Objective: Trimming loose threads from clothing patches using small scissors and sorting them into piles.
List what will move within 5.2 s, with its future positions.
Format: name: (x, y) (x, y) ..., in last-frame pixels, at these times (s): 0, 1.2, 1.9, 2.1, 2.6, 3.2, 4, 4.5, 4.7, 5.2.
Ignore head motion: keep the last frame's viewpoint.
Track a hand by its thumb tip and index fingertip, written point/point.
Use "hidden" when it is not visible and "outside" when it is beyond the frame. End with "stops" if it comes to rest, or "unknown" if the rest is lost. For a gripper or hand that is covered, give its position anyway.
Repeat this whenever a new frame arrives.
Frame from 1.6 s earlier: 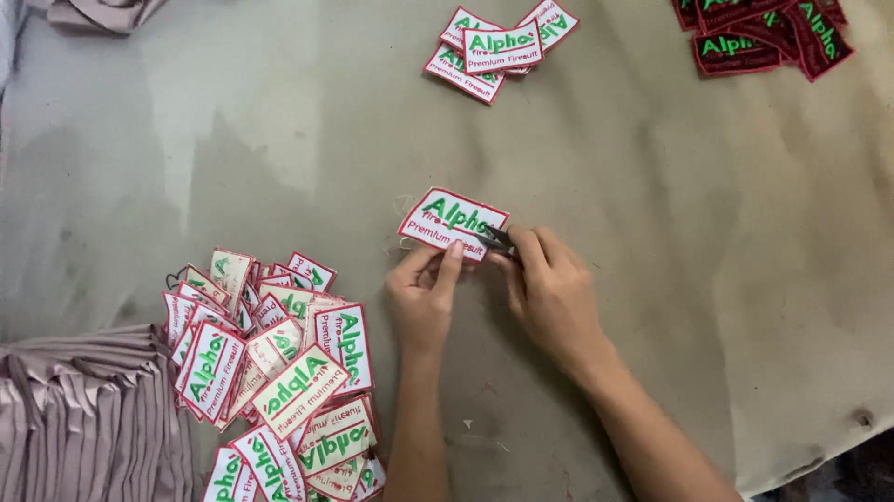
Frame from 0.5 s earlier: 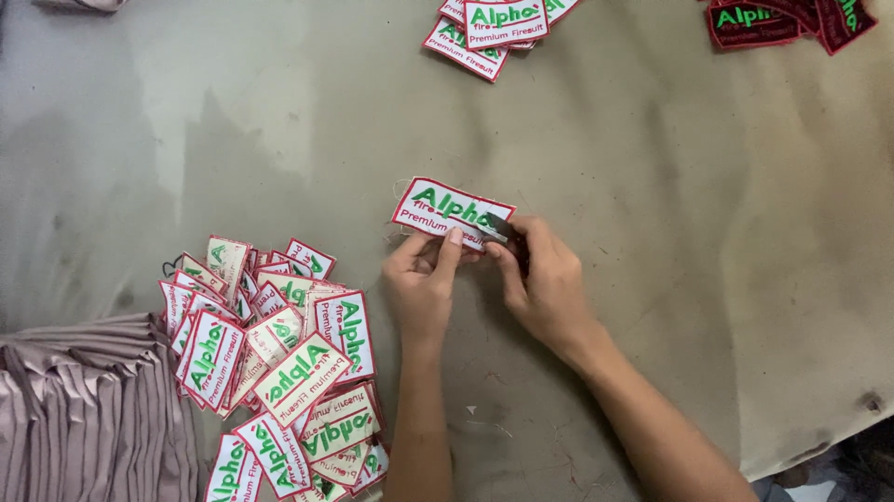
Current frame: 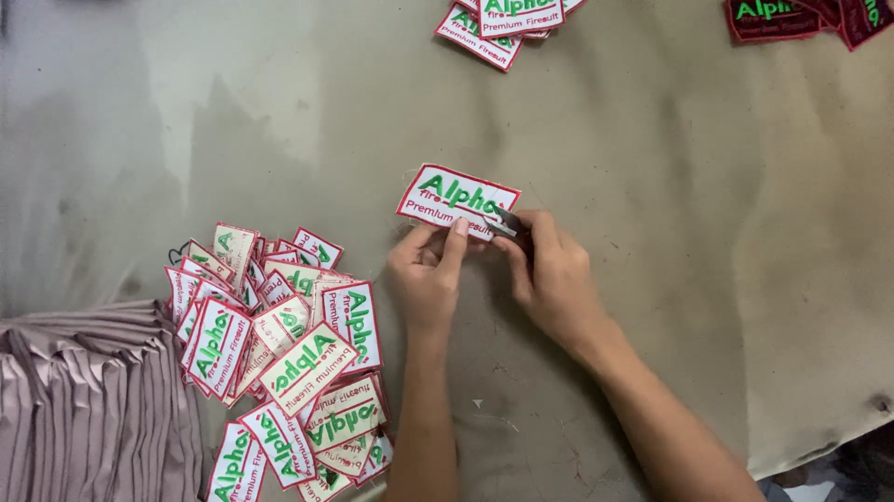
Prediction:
white Alpha patch with red border: (458, 202) (471, 207) (468, 203) (472, 205) (472, 205) (471, 208) (463, 215) (462, 226) (462, 225) (458, 214)
left hand: (468, 221)/(469, 212) (484, 228)/(491, 218) (478, 230)/(480, 220) (481, 227)/(483, 219) (482, 227)/(486, 223) (485, 235)/(489, 226) (486, 240)/(478, 224) (485, 251)/(471, 228) (486, 249)/(474, 229) (476, 239)/(475, 225)
right hand: (501, 238)/(511, 226) (514, 235)/(519, 228) (505, 234)/(522, 225) (514, 228)/(527, 221) (506, 230)/(521, 222) (502, 238)/(518, 228) (498, 241)/(516, 234) (500, 243)/(517, 236) (505, 244)/(522, 239) (521, 223)/(530, 207)

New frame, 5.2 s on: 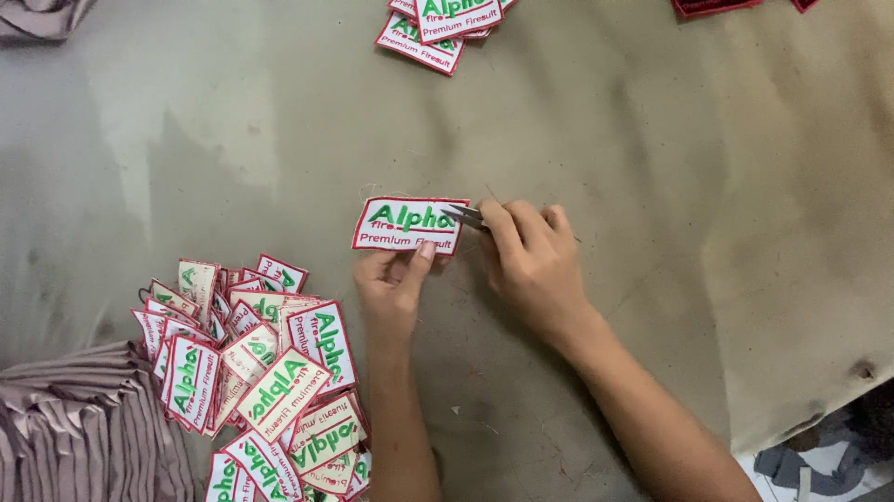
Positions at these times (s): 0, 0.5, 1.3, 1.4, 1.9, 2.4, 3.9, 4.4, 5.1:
white Alpha patch with red border: (409, 224) (412, 226) (414, 225) (415, 225) (424, 232) (416, 221) (396, 208) (399, 213) (389, 215)
small metal thread snips: (469, 218) (507, 194) (477, 218) (478, 216) (522, 229) (540, 197) (458, 227) (455, 234) (462, 231)
left hand: (429, 248)/(430, 233) (422, 246)/(427, 238) (426, 252)/(430, 240) (427, 251)/(430, 238) (440, 253)/(442, 244) (427, 241)/(431, 234) (414, 233)/(414, 220) (413, 242)/(411, 226) (404, 243)/(407, 228)
right hand: (474, 227)/(479, 211) (503, 212)/(506, 196) (475, 224)/(486, 219) (479, 222)/(488, 218) (462, 227)/(477, 206) (509, 196)/(530, 186) (464, 234)/(471, 229) (459, 240)/(466, 230) (459, 240)/(474, 228)

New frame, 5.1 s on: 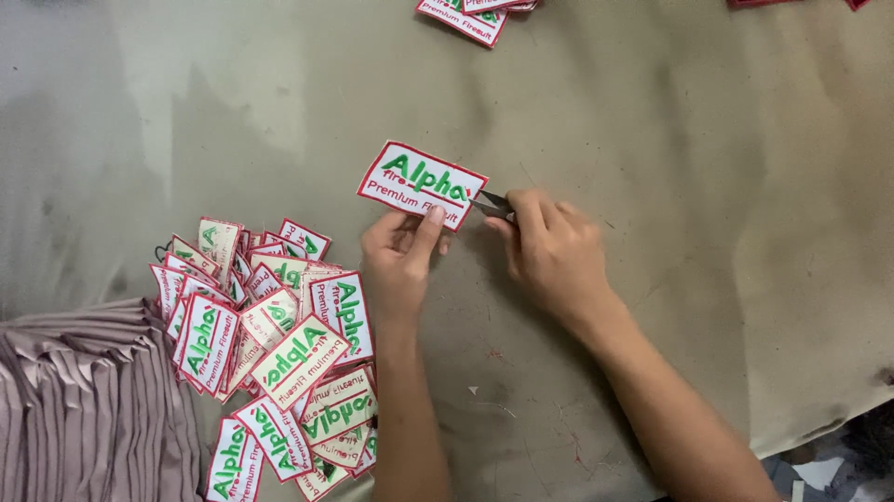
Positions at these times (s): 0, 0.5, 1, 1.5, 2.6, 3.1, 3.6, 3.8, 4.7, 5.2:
white Alpha patch with red border: (422, 185) (425, 186) (420, 188) (423, 196) (424, 204) (458, 201) (465, 208) (462, 198) (506, 205) (485, 170)
small metal thread snips: (496, 206) (496, 209) (494, 208) (495, 209) (496, 212) (550, 212) (534, 206) (535, 197) (574, 178) (508, 212)
left hand: (436, 214)/(438, 201) (441, 216)/(441, 201) (435, 215)/(434, 199) (443, 222)/(437, 204) (448, 224)/(434, 203) (477, 231)/(467, 228) (481, 223)/(481, 225) (470, 211)/(487, 223) (472, 202)/(489, 215) (463, 194)/(466, 195)
right hand: (492, 216)/(507, 204) (490, 219)/(503, 209) (489, 220)/(504, 207) (489, 221)/(501, 207) (494, 222)/(501, 217) (513, 202)/(514, 199) (516, 206)/(513, 184) (529, 188)/(513, 180) (551, 189)/(555, 198) (493, 230)/(511, 200)

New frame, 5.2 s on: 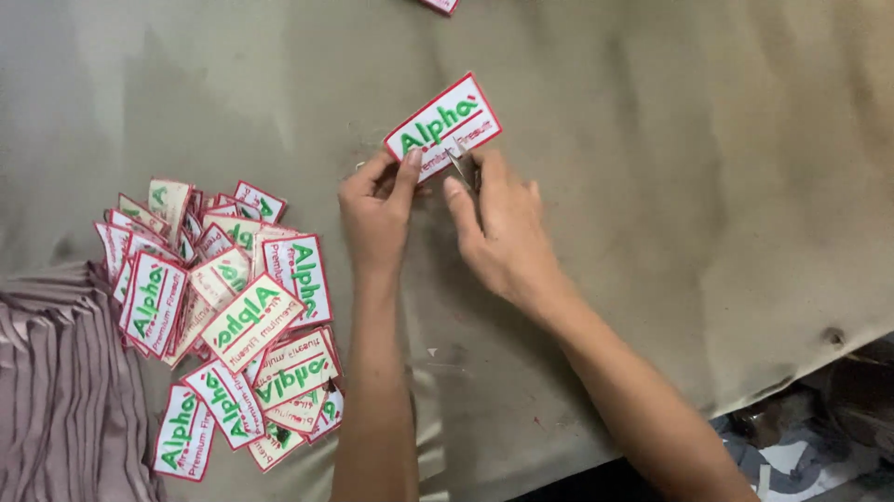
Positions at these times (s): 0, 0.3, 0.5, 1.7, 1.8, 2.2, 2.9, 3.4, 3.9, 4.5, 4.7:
white Alpha patch with red border: (443, 128) (436, 125) (441, 126) (420, 135) (422, 134) (432, 129) (436, 155) (471, 44) outside stops
small metal thread snips: (464, 166) (454, 164) (452, 167) (447, 166) (448, 165) (458, 156) (512, 137) (552, 68) (538, 84) (485, 14) outside
left hand: (420, 149)/(425, 153) (422, 152)/(423, 152) (423, 155)/(419, 152) (428, 154)/(431, 155) (427, 157)/(429, 157) (425, 152)/(431, 160) (382, 158)/(403, 170) (439, 213)/(428, 191) (386, 207)/(374, 187) (326, 241)/(307, 222) (340, 231)/(321, 209)
right hand: (448, 181)/(468, 157) (445, 184)/(464, 163) (447, 180)/(462, 169) (447, 175)/(450, 178) (447, 175)/(452, 179) (458, 160)/(459, 166) (474, 138)/(472, 153) (511, 71)/(504, 62) (493, 87)/(484, 90) (470, 15)/(462, 13) outside

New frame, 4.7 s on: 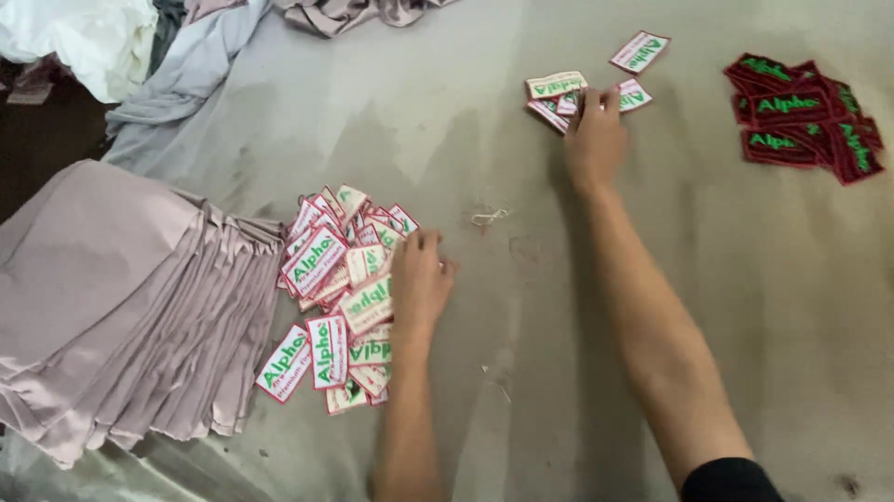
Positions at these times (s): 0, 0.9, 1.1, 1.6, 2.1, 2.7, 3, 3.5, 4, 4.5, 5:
small metal thread snips: (603, 100) (627, 114) (589, 180) (596, 218) (585, 238) (611, 213) (605, 212) (613, 213) (647, 217) (594, 218) (589, 233)
white Alpha patch with red border: hidden (429, 285) (436, 287) (451, 275) (525, 231) (550, 208) (545, 206) (555, 204) (543, 206) (532, 197) (530, 221)
left hand: (448, 258)/(440, 238) (440, 279)/(422, 248) (444, 272)/(436, 256) (458, 247)/(448, 247) (498, 232)/(483, 227) (479, 208)/(496, 204) (519, 222)/(515, 219) (518, 223)/(503, 192) (511, 224)/(519, 220) (504, 218)/(511, 212) (520, 233)/(515, 215)
right hand: (585, 117)/(583, 99) (616, 111)/(617, 109) (578, 182)/(580, 175) (572, 216)/(564, 214) (546, 234)/(544, 234) (580, 204)/(570, 213) (580, 201)/(570, 208) (589, 200)/(574, 203) (633, 204)/(627, 206) (590, 221)/(597, 216) (564, 221)/(564, 220)

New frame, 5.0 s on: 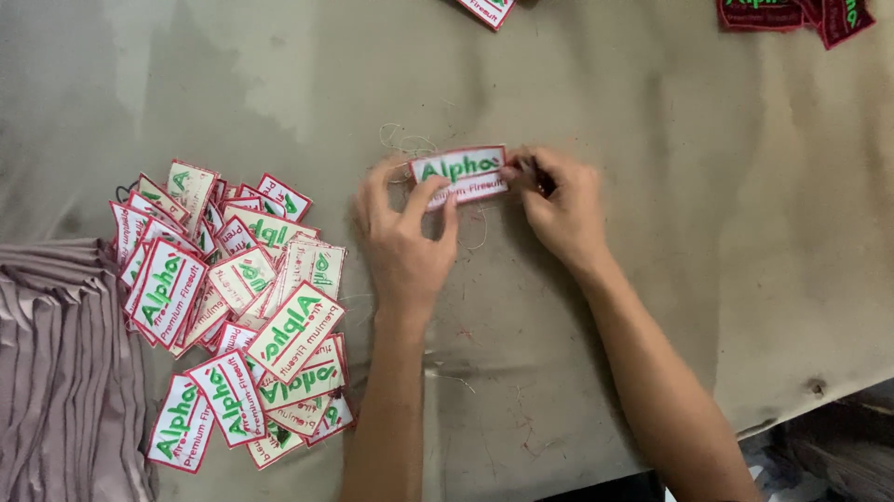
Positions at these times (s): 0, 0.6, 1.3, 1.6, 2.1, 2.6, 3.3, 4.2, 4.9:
small metal thread snips: (539, 179) (517, 202) (519, 184) (523, 179) (506, 209) (485, 199) (481, 198) (481, 224) (472, 219)
white Alpha patch with red border: (460, 176) (453, 242) (461, 251) (467, 254) (468, 241) (469, 244) stops
left hand: (449, 195)/(439, 174) (466, 204)/(464, 192) (481, 206)/(472, 207) (467, 205)/(464, 211) (457, 199)/(453, 209) stops
right hand: (505, 165)/(505, 165) (481, 217)/(471, 167) (483, 215)/(475, 172) (489, 208)/(483, 175) (510, 230)/(516, 212) (486, 217)/(498, 198) (483, 214)/(494, 195) (485, 242)/(497, 231) (488, 238)/(494, 232)

